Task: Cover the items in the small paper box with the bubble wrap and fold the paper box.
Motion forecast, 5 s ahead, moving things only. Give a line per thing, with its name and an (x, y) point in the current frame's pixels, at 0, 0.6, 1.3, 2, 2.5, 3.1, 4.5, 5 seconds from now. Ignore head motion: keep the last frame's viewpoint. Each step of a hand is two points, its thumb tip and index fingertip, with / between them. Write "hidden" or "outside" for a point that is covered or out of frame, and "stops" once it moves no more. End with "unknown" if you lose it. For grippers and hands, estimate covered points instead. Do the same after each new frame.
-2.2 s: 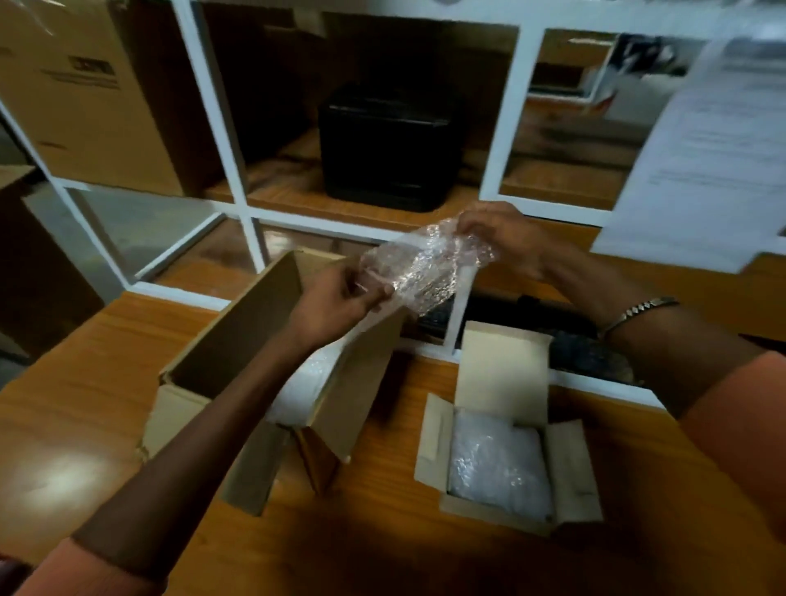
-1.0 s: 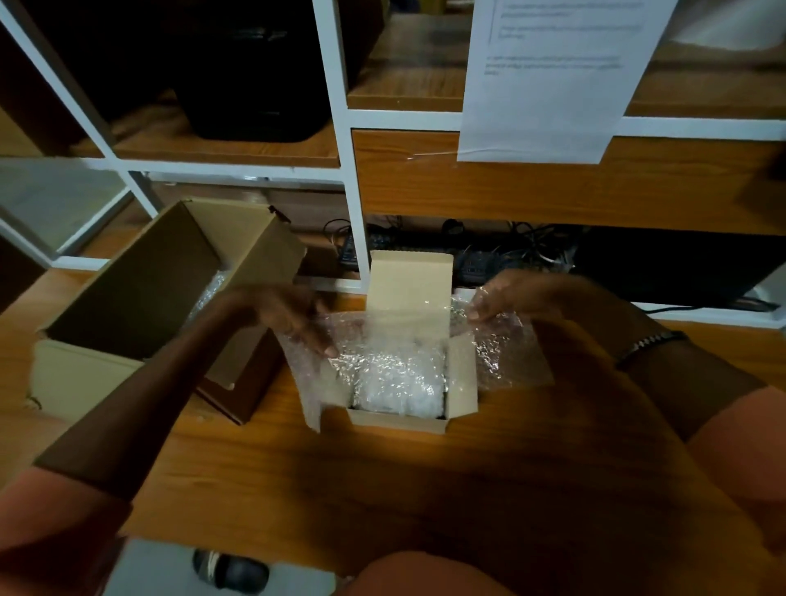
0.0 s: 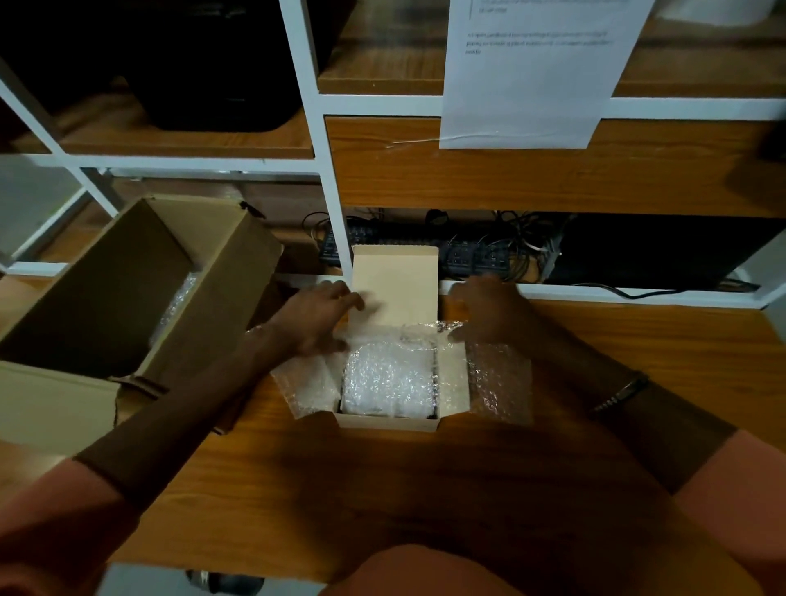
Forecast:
left hand: (348, 349)/(359, 304) (343, 395)/(361, 334) (352, 394)/(365, 331) (356, 387)/(364, 332) (352, 365)/(332, 323) (313, 351)/(274, 338) (380, 395)/(379, 331) (366, 401)/(371, 333)
right hand: (448, 339)/(448, 306) (429, 409)/(407, 336) (426, 417)/(408, 342) (416, 409)/(409, 337) (426, 369)/(464, 303) (443, 351)/(451, 320) (398, 398)/(403, 331) (413, 412)/(408, 339)

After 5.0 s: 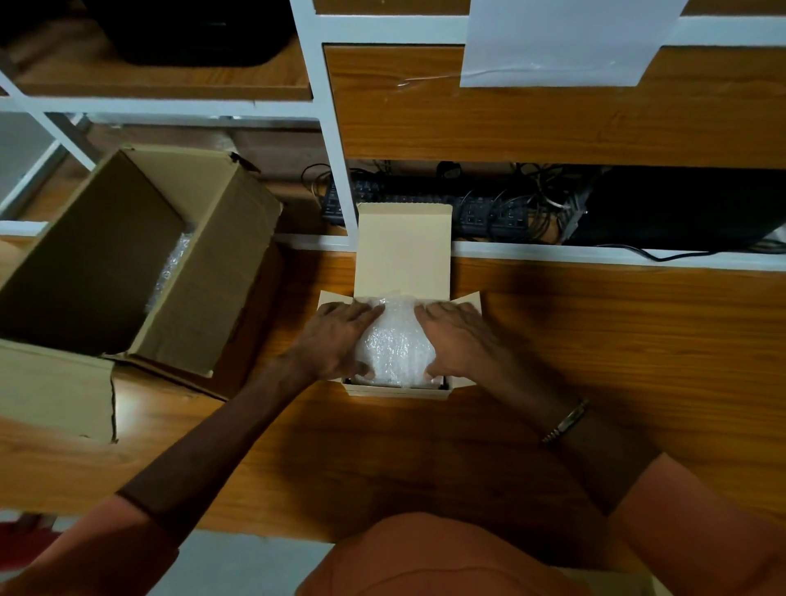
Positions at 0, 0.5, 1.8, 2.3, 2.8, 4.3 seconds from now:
left hand: (375, 371)/(379, 301) (385, 368)/(378, 294) (374, 340)/(351, 294) (379, 345)/(356, 282) (382, 333)/(324, 281) (371, 383)/(378, 351)
right hand: (424, 382)/(418, 306) (421, 369)/(415, 301) (422, 339)/(439, 303) unknown

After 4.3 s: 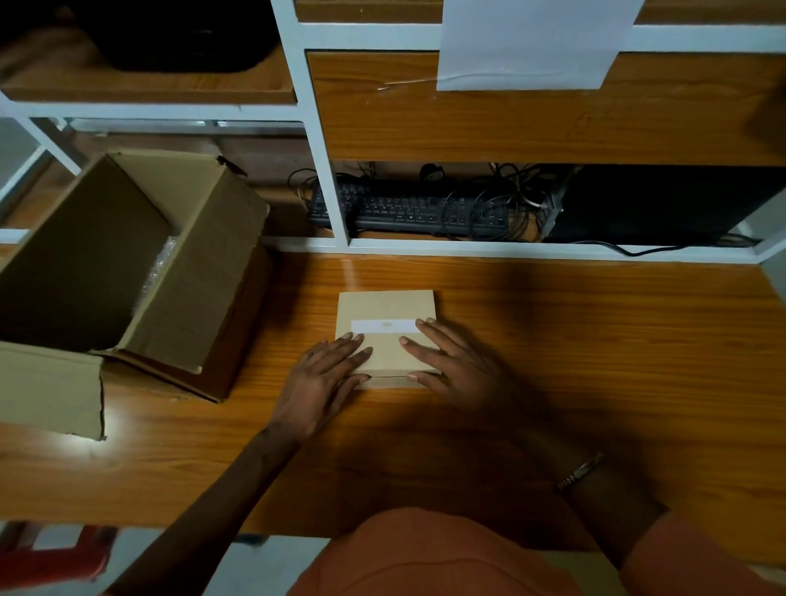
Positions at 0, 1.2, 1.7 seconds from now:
small beige paper box: (387, 337) (373, 278) (373, 270)
left hand: (359, 377)/(366, 346) (341, 325)/(352, 283) (339, 301)/(349, 272)
right hand: (415, 371)/(406, 333) (393, 302)/(387, 275) (388, 295)/(383, 269)

